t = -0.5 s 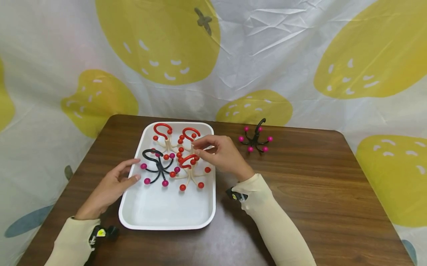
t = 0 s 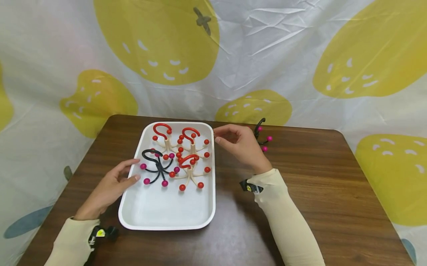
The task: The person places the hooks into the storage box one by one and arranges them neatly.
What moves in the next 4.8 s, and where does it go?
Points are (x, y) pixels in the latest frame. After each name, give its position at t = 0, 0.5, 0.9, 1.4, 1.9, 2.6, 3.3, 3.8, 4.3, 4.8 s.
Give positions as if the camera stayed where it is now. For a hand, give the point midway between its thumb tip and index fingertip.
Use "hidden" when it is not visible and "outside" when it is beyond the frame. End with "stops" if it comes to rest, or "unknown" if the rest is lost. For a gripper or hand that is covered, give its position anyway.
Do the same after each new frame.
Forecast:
black hook with pink balls: (258, 133) (258, 133) (258, 133) (258, 137) (257, 138) (257, 139) (256, 138) (252, 141) (244, 144) (231, 152)
right hand: (217, 136) (237, 127) (253, 121) (259, 122) (259, 124) (261, 124) (260, 122) (254, 122) (247, 126) (238, 134)

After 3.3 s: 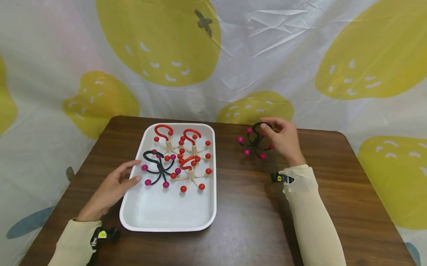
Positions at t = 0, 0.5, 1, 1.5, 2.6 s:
black hook with pink balls: (257, 140) (253, 142) (244, 145) (231, 154) (188, 185)
right hand: (261, 124) (255, 124) (248, 127) (239, 136) (193, 164)

